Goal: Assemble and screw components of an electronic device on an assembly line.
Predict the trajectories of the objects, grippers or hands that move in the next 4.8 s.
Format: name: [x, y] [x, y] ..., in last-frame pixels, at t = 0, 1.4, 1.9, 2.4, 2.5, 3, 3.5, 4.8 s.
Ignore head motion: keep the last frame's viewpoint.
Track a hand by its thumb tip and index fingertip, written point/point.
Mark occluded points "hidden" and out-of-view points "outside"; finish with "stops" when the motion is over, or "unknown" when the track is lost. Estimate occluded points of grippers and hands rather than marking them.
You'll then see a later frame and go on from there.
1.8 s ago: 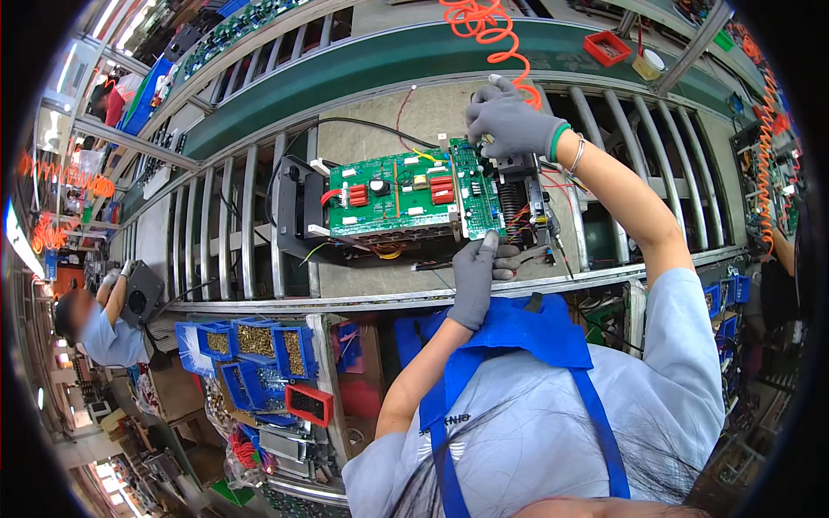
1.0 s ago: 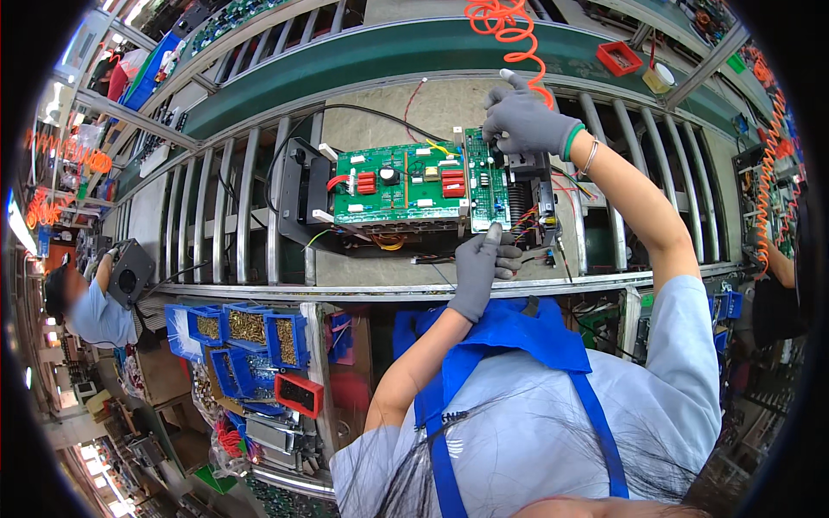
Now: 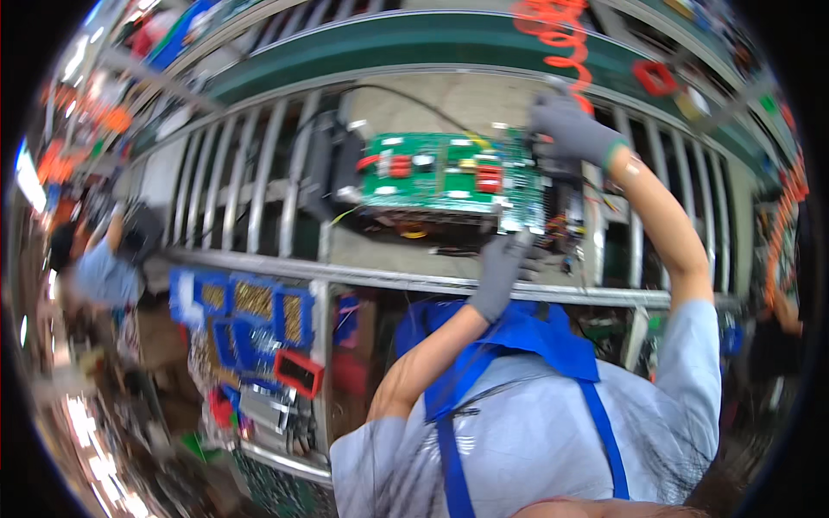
orange electric screwdriver: hidden hidden [661, 379] [661, 379] [661, 379] [653, 372] [673, 494] [690, 491]
left hand: [527, 232]/[534, 241] [242, 308]/[239, 304] [264, 209]/[260, 210] [311, 139]/[309, 134] [336, 131]/[336, 125] [540, 180]/[549, 187] [647, 330]/[649, 327] [630, 294]/[630, 310]
right hand: [550, 146]/[540, 138] [378, 224]/[357, 204] [394, 260]/[389, 237] [630, 286]/[637, 275] [660, 324]/[672, 313] [659, 372]/[664, 363] [694, 468]/[700, 471] [694, 470]/[716, 458]

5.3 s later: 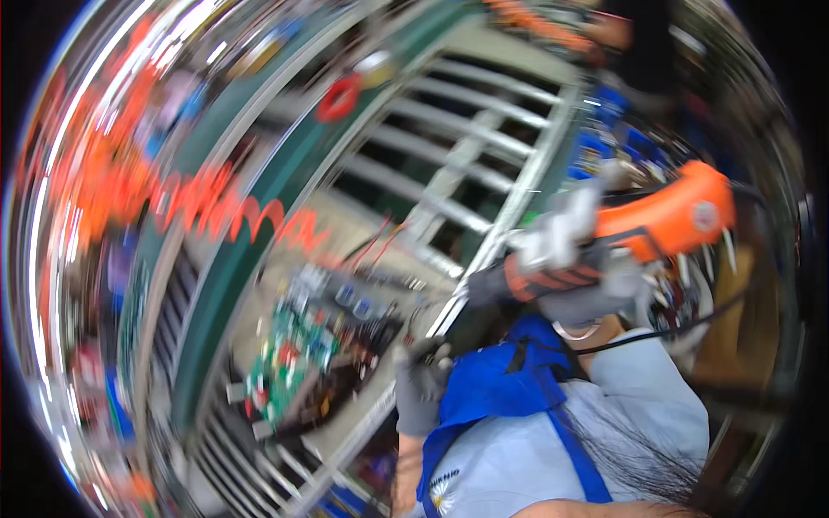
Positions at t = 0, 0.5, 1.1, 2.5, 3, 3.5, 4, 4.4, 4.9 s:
orange electric screwdriver: [615, 240] [275, 326] [221, 350] [279, 399] [274, 404] [264, 382] [251, 381] [250, 394] [266, 380]
left hand: [396, 349]/[430, 338] [343, 377]/[361, 364] [333, 345]/[348, 343] [350, 380]/[360, 366] [334, 387]/[350, 378] [330, 388]/[344, 379] [325, 388]/[338, 381] stops
right hand: [636, 257]/[590, 200] [287, 317]/[258, 256] [244, 345]/[209, 313] [328, 388]/[259, 311] [331, 395]/[254, 324] [309, 371]/[247, 299] [289, 368]/[232, 302] [290, 385]/[233, 318] [303, 363]/[245, 295]

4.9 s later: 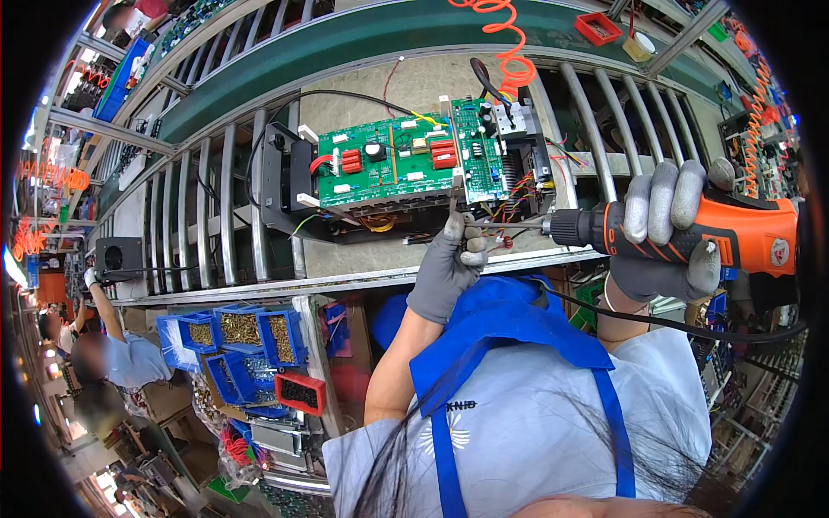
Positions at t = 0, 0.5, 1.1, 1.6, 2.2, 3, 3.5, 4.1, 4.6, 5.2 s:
orange electric screwdriver: [690, 232] [688, 172] [669, 162] [663, 158] [640, 112] [602, 60] [706, 180] [702, 131] [721, 117] [643, 45]
left hand: [449, 216]/[464, 218] [398, 115]/[420, 127] [464, 100]/[463, 103] [464, 101]/[461, 107] [460, 101]/[464, 105] [447, 88]/[450, 91] [409, 112]/[434, 117] [422, 110]/[448, 119] [439, 77]/[467, 93] [458, 109]/[452, 123]
right hand: [708, 257]/[712, 147] [692, 183]/[661, 142] [655, 176]/[654, 77] [626, 173]/[627, 74] [563, 117]/[573, 47] [536, 93]/[526, 20] [741, 238]/[765, 150] [748, 195]/[754, 91] [769, 171]/[761, 97] [668, 49]/[656, 1]

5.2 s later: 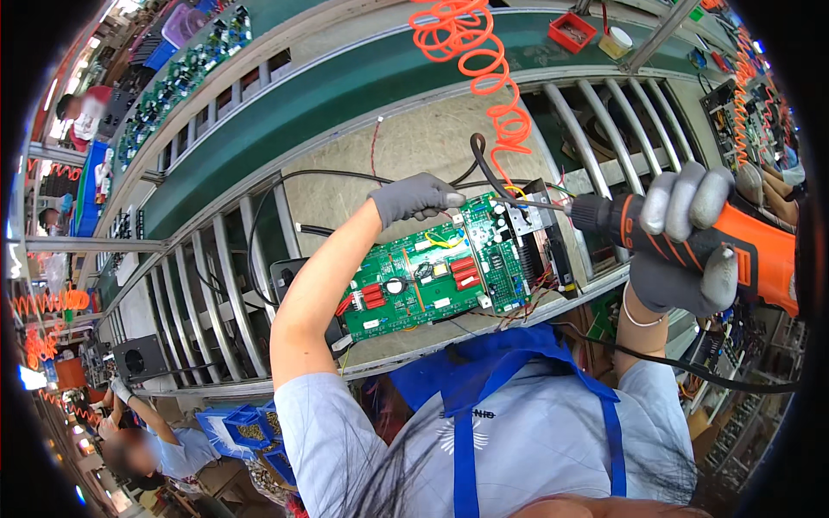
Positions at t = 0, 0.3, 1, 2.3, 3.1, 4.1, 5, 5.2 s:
orange electric screwdriver: [700, 243] [625, 197] [593, 135] [715, 346] [706, 346] [585, 164] [479, 61] [631, 123]
left hand: [461, 199]/[456, 210] [469, 193]/[451, 212] [477, 201]/[465, 215] [434, 280]/[447, 260] [424, 270]/[463, 267] [425, 306]/[456, 303] [420, 322]/[443, 316] [412, 332]/[439, 325]
right hand: [723, 266]/[726, 162] [589, 213]/[606, 92] [534, 137]/[542, 72] [740, 345]/[751, 262] [738, 347]/[739, 273] [516, 154]/[507, 83] [415, 141]/[409, 94] [502, 209]/[500, 113]

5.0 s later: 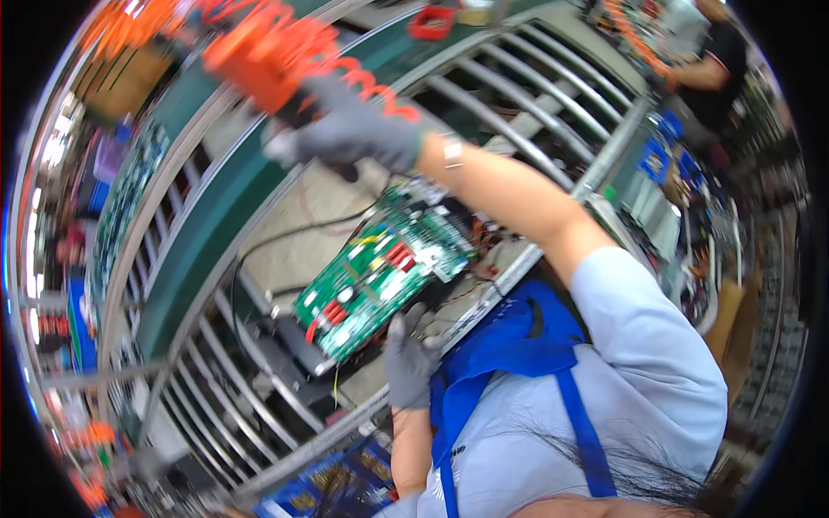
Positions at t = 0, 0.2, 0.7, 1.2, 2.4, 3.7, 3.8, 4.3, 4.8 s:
orange electric screwdriver: [275, 80] [348, 40] [647, 188] [658, 218] stops
twisted multicolored wire with white connector: hidden hidden hidden hidden hidden [449, 327] [449, 327] [497, 289] [515, 327]
red plastic stool: hidden hidden hidden [526, 422] [526, 422] [443, 454] [442, 457] hidden hidden
left hand: [391, 321]/[412, 309] [387, 332]/[410, 317] [479, 312]/[496, 302] [457, 396]/[446, 382] [427, 442]/[413, 437] [463, 440]/[467, 424] [445, 416]/[451, 415] [480, 298]/[466, 284] [489, 356]/[488, 350]
right hand: [276, 156]/[266, 128] [308, 153]/[286, 101] [637, 200]/[631, 174] [642, 173]/[628, 163] [503, 293]/[477, 262] [474, 169]/[447, 140] [478, 172]/[448, 154] [515, 269]/[511, 242] [494, 308]/[487, 312]

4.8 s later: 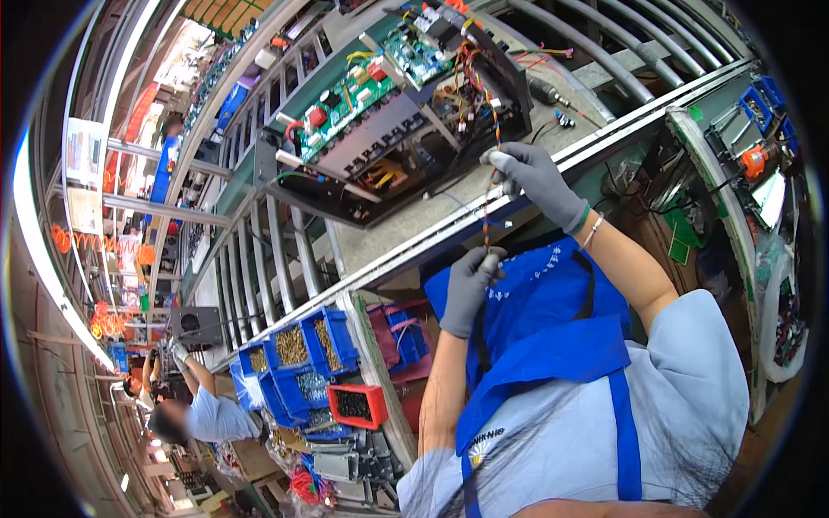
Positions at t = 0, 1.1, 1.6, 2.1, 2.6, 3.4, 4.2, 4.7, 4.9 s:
twisted multicolored wire with white connector: [494, 162] [459, 127] [471, 125] [467, 146] [495, 134] [446, 146] [461, 89] [500, 86] [510, 86]
left hand: [494, 254]/[501, 252] [506, 155]/[505, 152] [485, 121]/[486, 114] [539, 225]/[550, 224] [535, 247]/[543, 233] [508, 194]/[522, 203] [516, 155]/[504, 140] [520, 154]/[514, 141] [523, 155]/[518, 142]
right hand: [493, 161]/[489, 173] [541, 149]/[538, 143] [545, 140]/[543, 132] [522, 201]/[516, 200] [521, 207]/[518, 207] [520, 203]/[516, 191] [501, 124]/[505, 120] [508, 116]/[516, 114] [508, 114]/[516, 111]

